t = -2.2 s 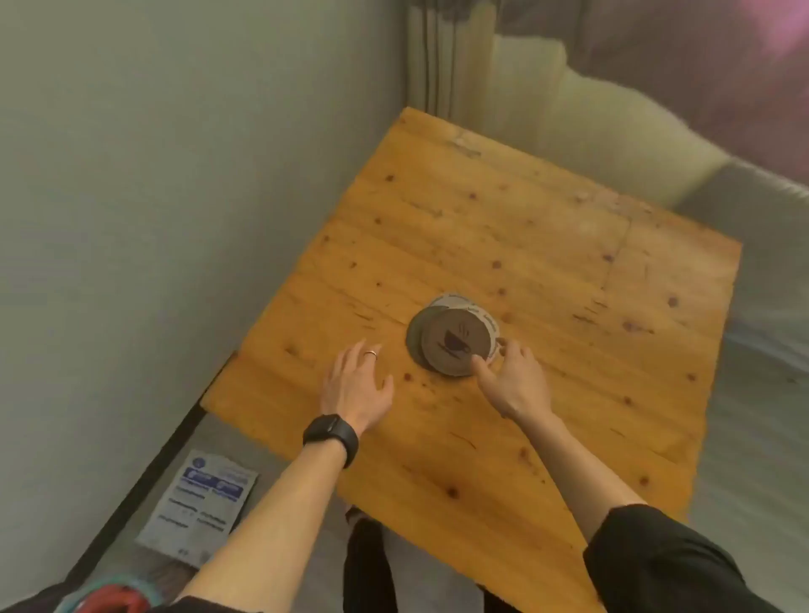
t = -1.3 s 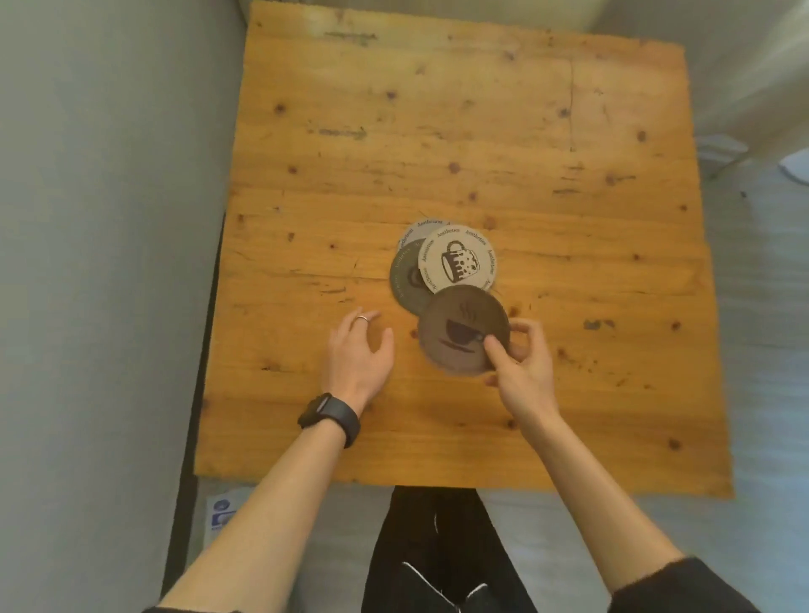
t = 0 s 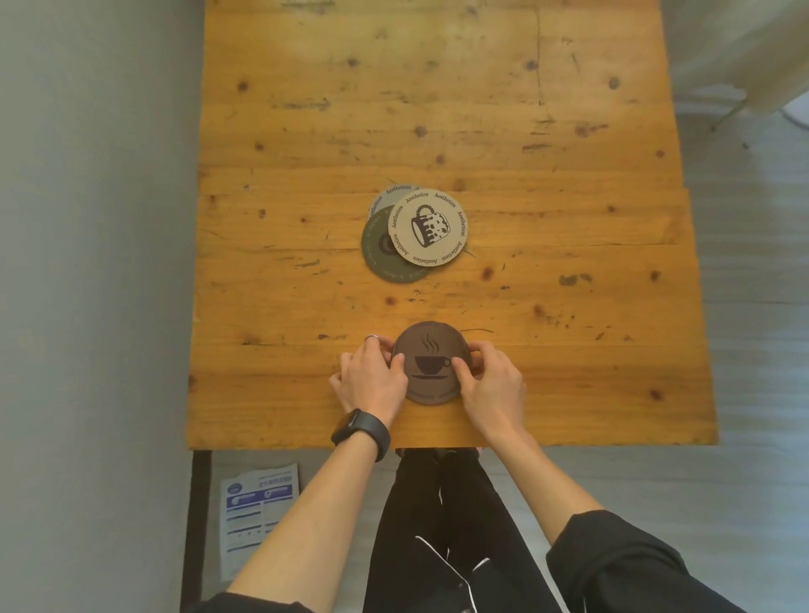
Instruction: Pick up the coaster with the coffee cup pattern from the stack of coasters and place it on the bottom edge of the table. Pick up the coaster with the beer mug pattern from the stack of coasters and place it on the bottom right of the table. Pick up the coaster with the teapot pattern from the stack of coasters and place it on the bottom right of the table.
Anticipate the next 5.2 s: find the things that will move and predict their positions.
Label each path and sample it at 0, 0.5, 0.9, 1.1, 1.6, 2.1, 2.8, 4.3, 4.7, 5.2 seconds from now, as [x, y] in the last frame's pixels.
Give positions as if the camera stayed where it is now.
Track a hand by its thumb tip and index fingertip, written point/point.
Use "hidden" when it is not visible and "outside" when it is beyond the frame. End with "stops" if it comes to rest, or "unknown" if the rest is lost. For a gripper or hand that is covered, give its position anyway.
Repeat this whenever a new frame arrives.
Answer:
cream beer mug coaster: [429, 227] [429, 227] [429, 225] [468, 233] [773, 327] [776, 220] [632, 197] [613, 193] stops
green dotted teapot coaster: [386, 249] [386, 249] [386, 249] [386, 249] [386, 249] [386, 249] [386, 249] [386, 249] [386, 249] [418, 221]
left hand: [398, 350]/[392, 346] [392, 302]/[382, 284] [397, 276]/[385, 234] [423, 257]/[406, 238] [700, 326]/[682, 313] [716, 269]/[705, 269] [641, 228]/[597, 226] [634, 211]/[585, 231] [502, 252]/[457, 273] [499, 255]/[454, 277]
right hand: [456, 357]/[464, 350] [456, 291]/[475, 286] [435, 231]/[469, 218] [479, 244]/[482, 241] [777, 349]/[776, 342] [793, 201]/[784, 200] [632, 162]/[618, 162] [620, 163]/[595, 164] [450, 217]/[423, 190] [436, 200]/[425, 202]

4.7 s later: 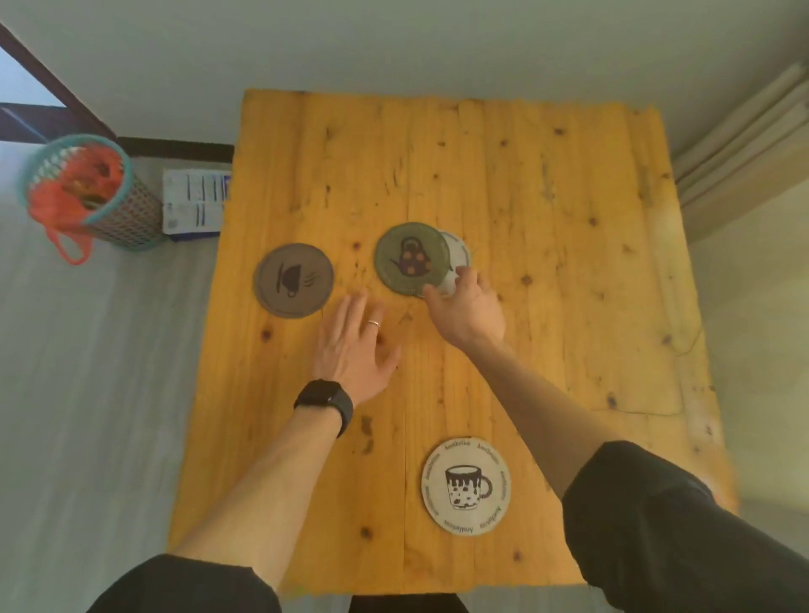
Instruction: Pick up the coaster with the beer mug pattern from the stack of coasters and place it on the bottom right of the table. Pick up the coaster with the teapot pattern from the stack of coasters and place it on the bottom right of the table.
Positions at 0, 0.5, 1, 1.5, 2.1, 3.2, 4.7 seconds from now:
green dotted teapot coaster: [412, 259] [431, 267] [662, 457] [741, 426] [668, 340] [625, 301] [634, 285]
left hand: [396, 346]/[378, 304] [395, 347]/[375, 301] [631, 419]/[622, 412] [721, 424]/[702, 415] [671, 363]/[639, 361] [637, 325]/[627, 332] [643, 316]/[639, 320]
right hand: [426, 284]/[461, 271] [439, 265]/[441, 262] [694, 456]/[691, 450] [795, 438]/[791, 432] [700, 315]/[693, 313] [634, 269]/[625, 267] [636, 260]/[640, 252]

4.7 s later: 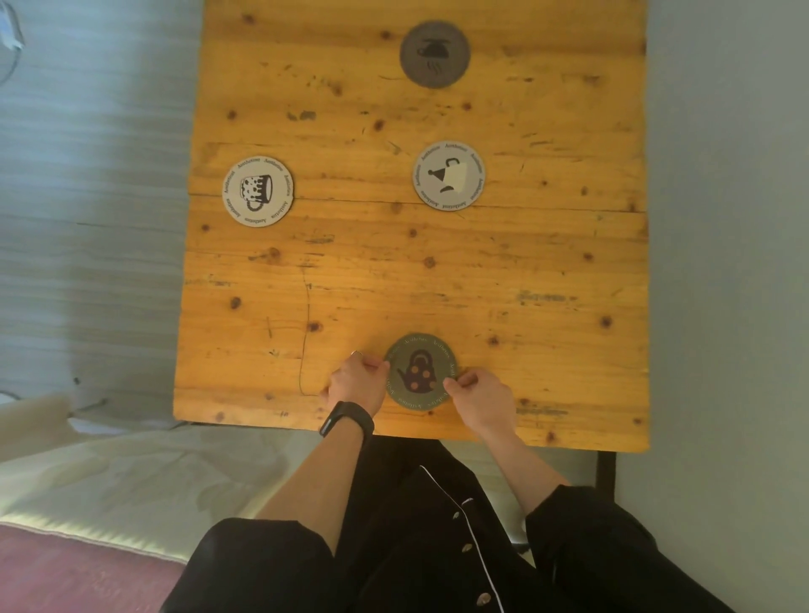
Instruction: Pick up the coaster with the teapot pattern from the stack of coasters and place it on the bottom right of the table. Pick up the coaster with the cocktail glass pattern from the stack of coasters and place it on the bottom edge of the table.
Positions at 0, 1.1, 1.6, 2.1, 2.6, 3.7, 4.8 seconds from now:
light grey patterned coaster: [449, 176] [450, 177] [555, 285] [702, 389] [753, 335] [587, 220] [591, 203]
left hand: [383, 361]/[382, 364] [411, 220]/[396, 183] [526, 272]/[514, 269] [673, 368]/[657, 356] [723, 344]/[693, 333] [578, 246]/[573, 260] [592, 238]/[584, 249]
right hand: [445, 376]/[456, 385] [467, 186]/[475, 187] [553, 302]/[560, 293] [730, 412]/[731, 402] [779, 351]/[785, 339] [594, 196]/[597, 194] [587, 183]/[586, 183]

